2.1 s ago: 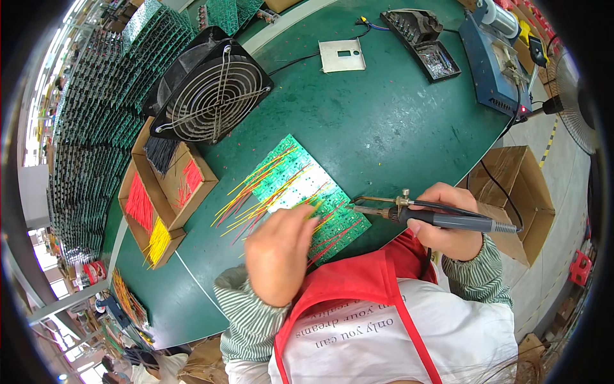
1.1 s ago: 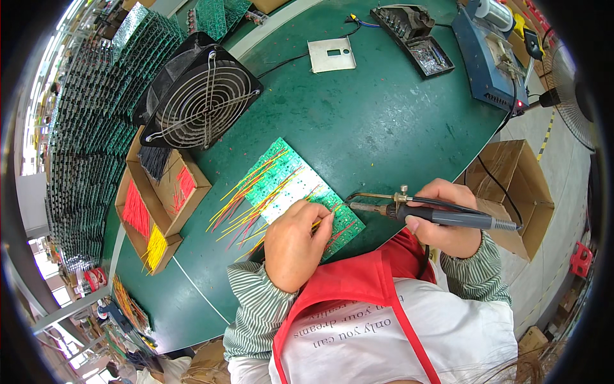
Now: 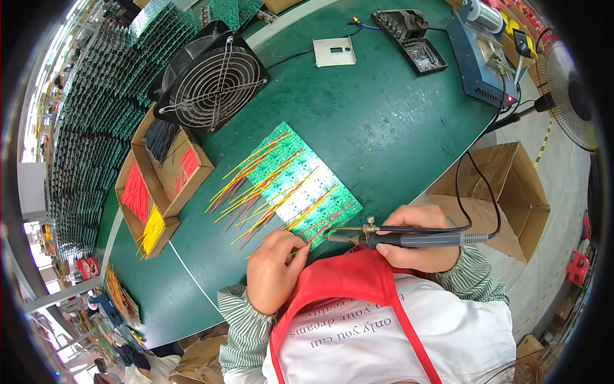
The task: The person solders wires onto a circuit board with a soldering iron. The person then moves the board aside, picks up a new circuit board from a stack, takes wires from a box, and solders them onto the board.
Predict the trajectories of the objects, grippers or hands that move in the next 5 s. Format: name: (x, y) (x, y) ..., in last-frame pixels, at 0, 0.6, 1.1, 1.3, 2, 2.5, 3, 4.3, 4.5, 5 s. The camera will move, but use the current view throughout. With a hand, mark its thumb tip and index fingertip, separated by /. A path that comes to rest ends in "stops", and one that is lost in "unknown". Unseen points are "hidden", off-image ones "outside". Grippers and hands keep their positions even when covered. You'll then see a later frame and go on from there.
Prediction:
grey soldering iron with solder feeder: (403, 240) (398, 237) (398, 205) (381, 204) (349, 199) (370, 207) (408, 224) (421, 191) (433, 198) (416, 215)
thin yellow wires: (291, 252) (291, 254) (281, 264) (281, 264) (281, 264) (281, 264) hidden hidden hidden hidden
small bunch of yellow wires: hidden hidden hidden hidden (149, 223) (162, 220) (286, 237) (276, 224) (284, 224) (302, 223)
left hand: (305, 250)/(301, 246) (307, 248)/(303, 245) (214, 256)/(212, 253) (160, 229)/(157, 226) (153, 217)/(150, 216) (175, 217)/(173, 217) (302, 235)/(297, 232) (289, 218)/(283, 217) (327, 217)/(321, 215) (318, 221)/(312, 219)
right hand: (383, 248)/(388, 235) (379, 246)/(384, 234) (384, 217)/(388, 200) (369, 214)/(373, 196) (346, 216)/(348, 193) (359, 216)/(362, 192) (388, 233)/(395, 217) (410, 196)/(414, 185) (415, 204)/(421, 192) (397, 220)/(403, 208)

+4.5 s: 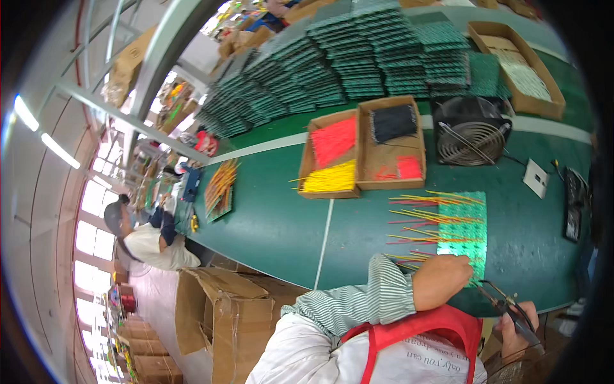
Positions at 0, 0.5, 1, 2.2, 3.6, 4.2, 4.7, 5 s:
grey soldering iron with solder feeder: (516, 318) (507, 319) (502, 314) (513, 316) (517, 277) (515, 279) (513, 284) (512, 286)
small bunch of yellow wires: (445, 266) (453, 272) (449, 272) (466, 270) (441, 276) stops
bunch of black wires: hidden hidden hidden hidden (385, 118) (386, 119) (380, 118) (375, 126)
left hand: (461, 282)/(458, 278) (452, 279)/(450, 275) (448, 280)/(447, 276) (463, 279)/(462, 275) (388, 134)/(385, 127) (387, 129)/(384, 126) (378, 126)/(379, 123) (373, 136)/(376, 134)
right hand: (506, 314)/(513, 309) (497, 314)/(504, 310) (493, 312)/(500, 307) (503, 313)/(511, 307) (505, 272)/(513, 267) (503, 275)/(510, 271) (502, 278)/(508, 274) (501, 281)/(507, 277)

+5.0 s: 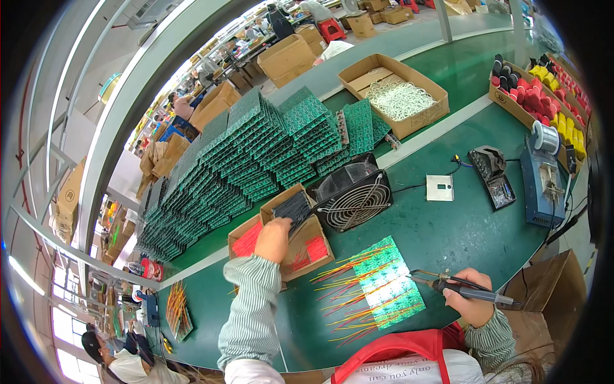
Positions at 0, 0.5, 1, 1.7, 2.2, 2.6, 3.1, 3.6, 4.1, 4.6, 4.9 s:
grey soldering iron with solder feeder: (460, 290) (457, 289) (460, 284) (448, 283) (428, 280) (424, 279) (423, 278) (434, 275) stops
bunch of black wires: (286, 220) (288, 299) (350, 256) (350, 281) (352, 278) (352, 278) (352, 277) (320, 260) (364, 273) stops
left hand: (287, 230)/(289, 227) (300, 302)/(298, 301) (354, 256)/(352, 252) (357, 282)/(354, 277) (360, 281)/(354, 277) (361, 282)/(355, 278) (361, 282)/(356, 279) (333, 265)/(328, 262) (370, 276)/(365, 272) stops
right hand: (446, 293)/(452, 286) (444, 293)/(450, 285) (448, 290)/(454, 280) (433, 287)/(438, 275) (412, 285)/(416, 276) (407, 283)/(412, 275) (407, 282)/(412, 274) (418, 279)/(423, 271) stops

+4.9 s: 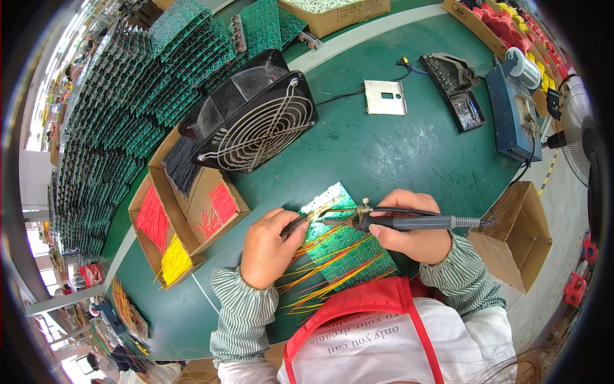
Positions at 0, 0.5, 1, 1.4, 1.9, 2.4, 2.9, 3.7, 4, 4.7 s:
grey soldering iron with solder feeder: (396, 223) (409, 221) (413, 216) (410, 215) (423, 215) (429, 209) (426, 209) (407, 248) (396, 250) (399, 247)
bunch of black wires: (292, 227) (281, 227) (306, 217) (307, 216) (258, 217) (322, 206) (322, 204) (291, 254) stops
left hand: (304, 226)/(297, 224) (290, 224)/(283, 221) (315, 219)/(310, 213) (318, 219)/(310, 214) (272, 211)/(266, 204) (329, 209)/(320, 203) (329, 207)/(321, 202) (301, 255)/(294, 251) stops
right hand: (374, 230)/(378, 217) (385, 228)/(390, 215) (392, 223)/(396, 212) (388, 222)/(393, 209) (402, 221)/(405, 210) (408, 214)/(413, 203) (404, 215)/(409, 203) (388, 256)/(392, 244) (374, 259)/(379, 246) (379, 257)/(384, 243)

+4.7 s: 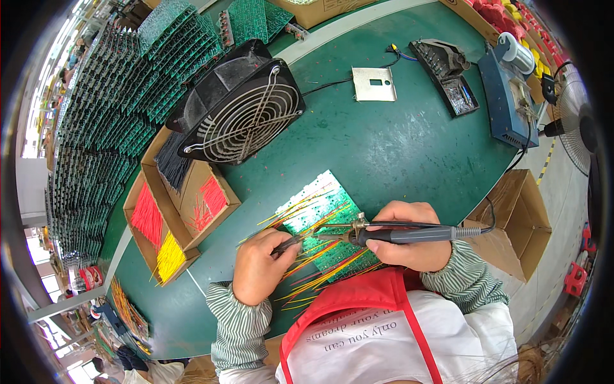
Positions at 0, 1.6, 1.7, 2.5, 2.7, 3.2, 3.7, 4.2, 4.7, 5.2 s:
grey soldering iron with solder feeder: (392, 235) (418, 228) (417, 227) (419, 225) (418, 225) (424, 222) (435, 219) (432, 217) (440, 225) (405, 260)
bunch of black wires: (285, 246) (274, 237) (286, 236) (313, 226) (313, 226) (312, 226) (319, 219) (327, 215) (312, 222) (299, 265)
left hand: (295, 248)/(288, 243) (278, 229)/(273, 223) (291, 231)/(286, 225) (321, 228)/(313, 224) (321, 228)/(313, 224) (322, 229)/(314, 225) (324, 218)/(317, 212) (336, 215)/(327, 210) (317, 220)/(310, 215) (309, 265)/(302, 261)
right hand: (371, 245)/(376, 231) (396, 235)/(400, 222) (397, 234)/(401, 220) (399, 230)/(402, 217) (397, 230)/(401, 217) (405, 228)/(409, 215) (413, 225)/(417, 212) (411, 223)/(415, 210) (418, 231)/(423, 216) (387, 269)/(390, 256)

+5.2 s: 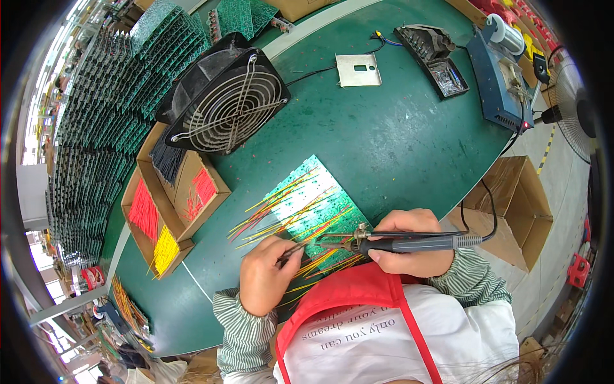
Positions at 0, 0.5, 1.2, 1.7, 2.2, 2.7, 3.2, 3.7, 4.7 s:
grey soldering iron with solder feeder: (394, 245) (387, 244) (403, 241) (390, 244) (387, 241) (402, 239) (408, 236) (406, 235) (419, 229)
bunch of black wires: (289, 253) (287, 254) (238, 249) (289, 251) (290, 250) (275, 250) (301, 245) (301, 243) (305, 239)
left hand: (299, 253)/(292, 249) (298, 254)/(291, 251) (257, 246)/(251, 245) (300, 252)/(292, 243) (301, 251)/(293, 248) (292, 248)/(287, 245) (311, 243)/(304, 239) (312, 243)/(305, 240) (311, 236)/(303, 232)
right hand: (375, 254)/(378, 241) (368, 255)/(371, 240) (382, 251)/(387, 237) (371, 254)/(374, 239) (367, 253)/(371, 237) (381, 248)/(386, 233) (388, 244)/(393, 230) (385, 242)/(390, 229) (399, 237)/(404, 223)

